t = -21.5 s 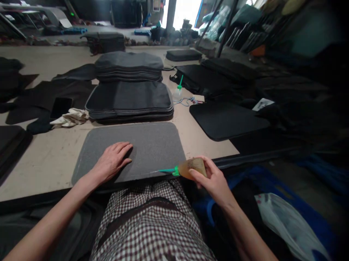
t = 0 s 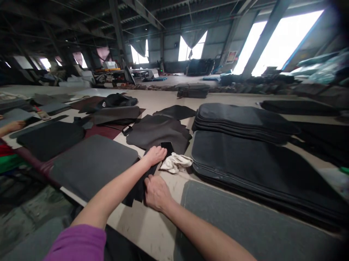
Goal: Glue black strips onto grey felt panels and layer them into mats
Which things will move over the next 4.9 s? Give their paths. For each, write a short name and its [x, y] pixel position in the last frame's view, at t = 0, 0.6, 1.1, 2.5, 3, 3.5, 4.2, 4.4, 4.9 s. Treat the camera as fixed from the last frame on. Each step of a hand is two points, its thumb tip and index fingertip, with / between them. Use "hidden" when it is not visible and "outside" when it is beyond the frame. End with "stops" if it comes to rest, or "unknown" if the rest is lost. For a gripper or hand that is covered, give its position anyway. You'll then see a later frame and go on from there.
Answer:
black fabric strip: [127, 130] [126, 130] [128, 125] outside hidden hidden hidden hidden outside
bunch of black fabric strips: [143, 180] [146, 169] stops
left hand: [164, 154]/[166, 152] [142, 127]/[139, 125] [131, 123]/[129, 122] outside unknown
right hand: [147, 189]/[147, 186] [151, 191]/[148, 188] [149, 190]/[147, 187] outside unknown

